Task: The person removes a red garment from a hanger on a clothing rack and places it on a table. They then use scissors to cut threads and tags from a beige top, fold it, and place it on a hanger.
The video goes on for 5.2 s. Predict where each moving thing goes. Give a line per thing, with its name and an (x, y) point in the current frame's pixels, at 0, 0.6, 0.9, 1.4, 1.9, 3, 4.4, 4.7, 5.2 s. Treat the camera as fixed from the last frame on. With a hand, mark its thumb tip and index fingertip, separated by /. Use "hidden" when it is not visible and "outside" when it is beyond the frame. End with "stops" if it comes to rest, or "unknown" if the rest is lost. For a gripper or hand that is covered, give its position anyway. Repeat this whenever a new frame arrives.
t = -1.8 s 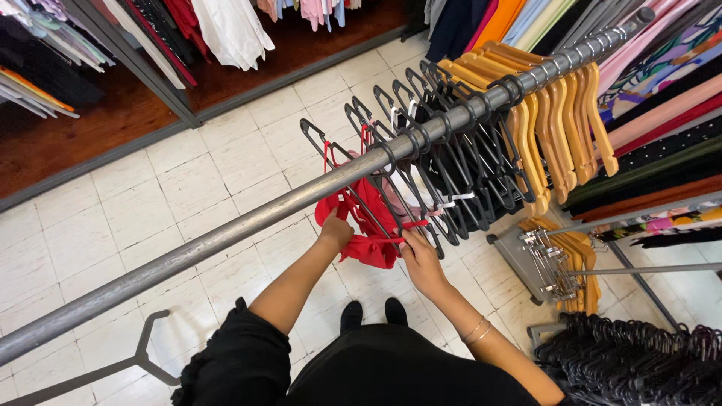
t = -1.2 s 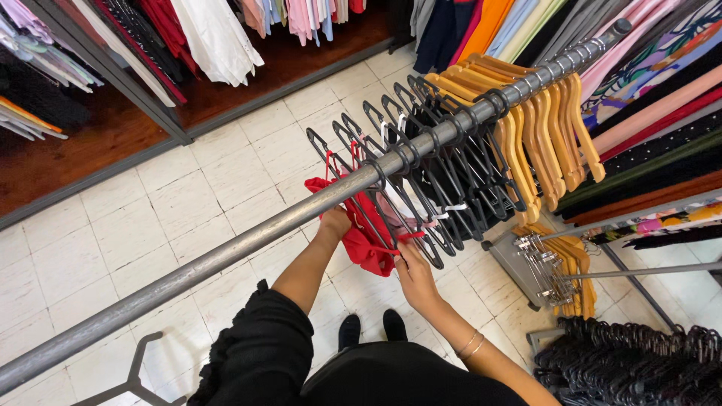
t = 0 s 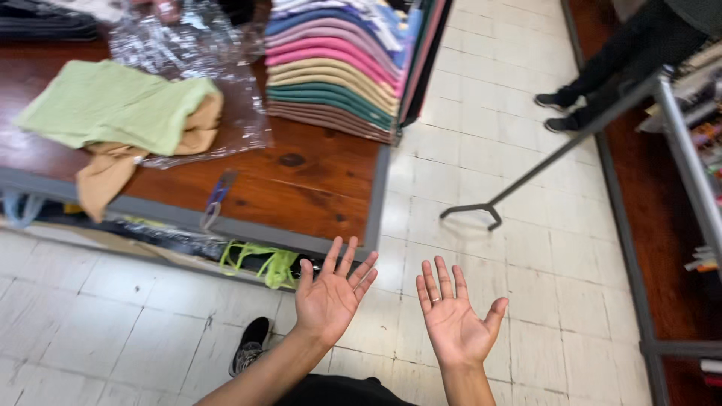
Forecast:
blue thread snips with cord: (218, 196) (212, 182) (245, 206) outside outside hidden hidden hidden hidden
left hand: (303, 258)/(341, 235) (198, 206)/(205, 189) (232, 209)/(234, 176) outside outside outside outside outside outside
right hand: (507, 295)/(454, 263) (225, 205)/(248, 182) (260, 222)/(269, 218) outside outside outside outside outside outside

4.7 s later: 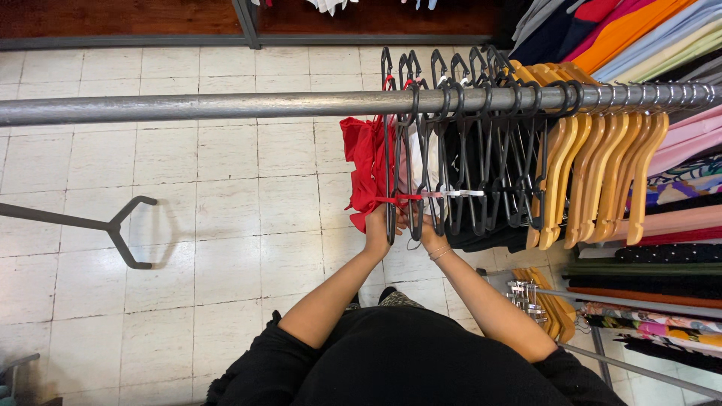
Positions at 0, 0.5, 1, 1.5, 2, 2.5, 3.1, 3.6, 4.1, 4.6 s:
left hand: (399, 212)/(400, 215) (404, 207)/(404, 211) (409, 209)/(409, 211) (408, 206)/(410, 207) (403, 203)/(405, 209) (401, 203)/(403, 207) (408, 199)/(407, 210) (400, 199)/(402, 208) stops
right hand: (413, 210)/(408, 220) (421, 218)/(420, 225) (424, 213)/(425, 219) (421, 211)/(418, 223) (424, 205)/(419, 211) (428, 212)/(430, 215) (423, 216)/(417, 228) (418, 213)/(419, 226) (415, 213)/(414, 219) (415, 213)/(415, 218)

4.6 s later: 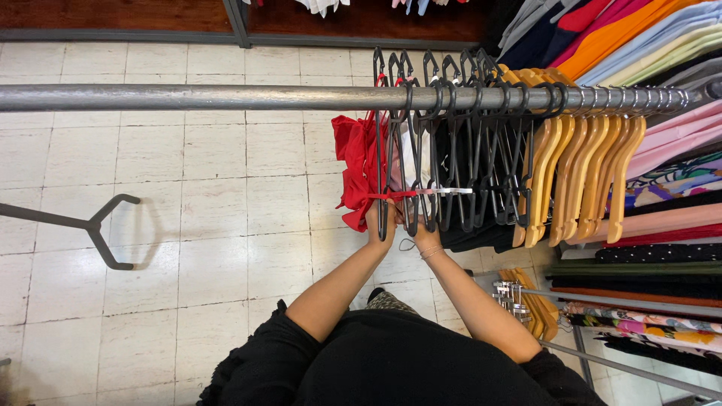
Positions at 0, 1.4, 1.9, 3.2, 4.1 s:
blue thread snips with cord: hidden hidden hidden (405, 322) outside
left hand: (390, 201)/(392, 207) (395, 205)/(395, 210) (395, 205)/(397, 210) (389, 324)/(399, 326) outside
right hand: (406, 212)/(407, 217) (406, 207)/(405, 213) (410, 203)/(409, 211) (394, 326)/(374, 313) outside

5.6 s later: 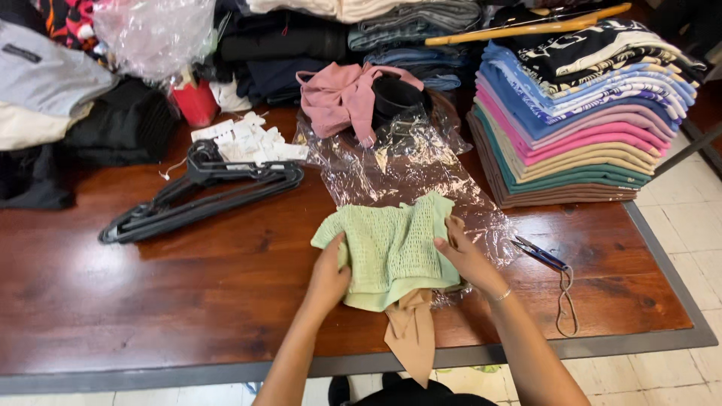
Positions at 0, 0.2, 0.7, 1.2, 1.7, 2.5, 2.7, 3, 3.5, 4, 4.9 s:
light green top: (389, 250) (385, 244) (434, 192) (355, 216) stops
beige bow top: (411, 329) (409, 322) (402, 272) (325, 246) (344, 256) (310, 284) (310, 283) (309, 279) (309, 278) (307, 279) (297, 277)
left hand: (347, 267)/(341, 231) (358, 278)/(355, 239) (344, 250)/(355, 230) (285, 245)/(269, 221) (280, 251)/(290, 239) (264, 236)/(262, 229) (272, 247)/(270, 237) (312, 337)/(305, 323) (322, 332)/(319, 318) (310, 337)/(321, 301) (324, 337)/(327, 291)
right hand: (433, 237)/(447, 219) (411, 246)/(435, 218) (425, 205)/(458, 145) (376, 278)/(369, 272) (419, 227)/(413, 217) (417, 212)/(421, 224) (408, 243)/(401, 231) (361, 325)/(372, 304) (378, 303)/(374, 302) (353, 313)/(351, 306) (344, 312)/(341, 313)

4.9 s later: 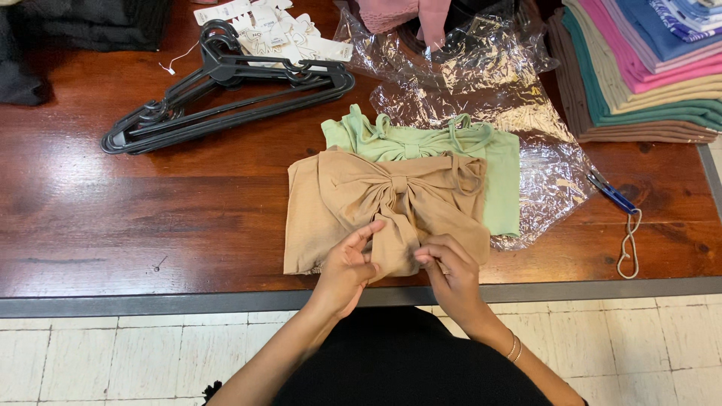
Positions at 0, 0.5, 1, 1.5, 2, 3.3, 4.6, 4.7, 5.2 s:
beige bow top: (386, 214) (385, 214) (382, 211) (386, 213) (380, 212) (385, 214) (392, 199) stops
left hand: (380, 272)/(381, 224) (392, 269)/(390, 225) (416, 295)/(435, 261) (312, 214)/(311, 192) (341, 260)/(338, 259) (334, 158)/(337, 152) (344, 271)/(334, 250) (339, 260)/(332, 242) (325, 240)/(331, 229)
right hand: (419, 252)/(414, 252) (386, 253)/(390, 255) (481, 287)/(472, 270) (466, 260)/(463, 253) (479, 233)/(488, 230) (490, 166)/(486, 157) (470, 257)/(474, 256) (468, 253)/(466, 240) (444, 251)/(450, 234)

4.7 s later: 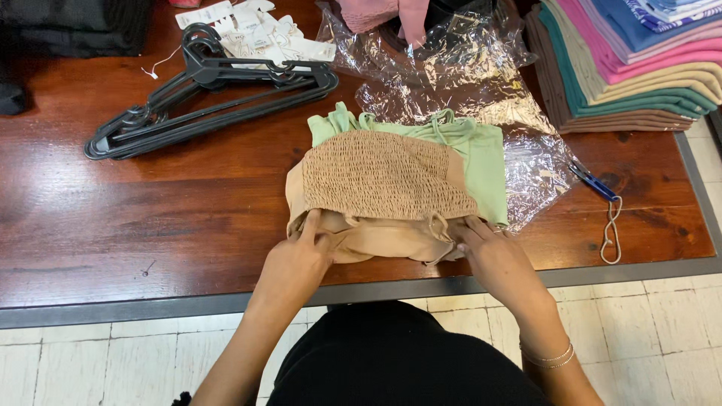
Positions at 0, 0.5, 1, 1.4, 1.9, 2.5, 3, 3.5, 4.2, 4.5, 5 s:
blue thread snips with cord: (594, 183) (594, 183) (594, 183) (594, 183) (594, 183) (594, 183) (578, 175) (451, 227) (450, 229) (451, 230) (487, 231)
left hand: (330, 258)/(322, 240) (315, 239)/(322, 228) (349, 226)/(352, 215) (364, 227)/(398, 209) (430, 230)/(439, 232) (437, 221)/(444, 227) (427, 218)/(434, 222) (432, 224)/(436, 226) (435, 229)/(435, 233) (440, 230)/(439, 235) (453, 243)/(450, 244)
right hand: (457, 247)/(455, 234) (434, 245)/(439, 229) (460, 223)/(453, 223) (472, 248)/(443, 215) (503, 206)/(502, 179) (430, 218)/(426, 210) (584, 185)/(590, 172) (454, 236)/(448, 209) (450, 239)/(449, 215) (449, 237)/(446, 217) (474, 216)/(464, 215)

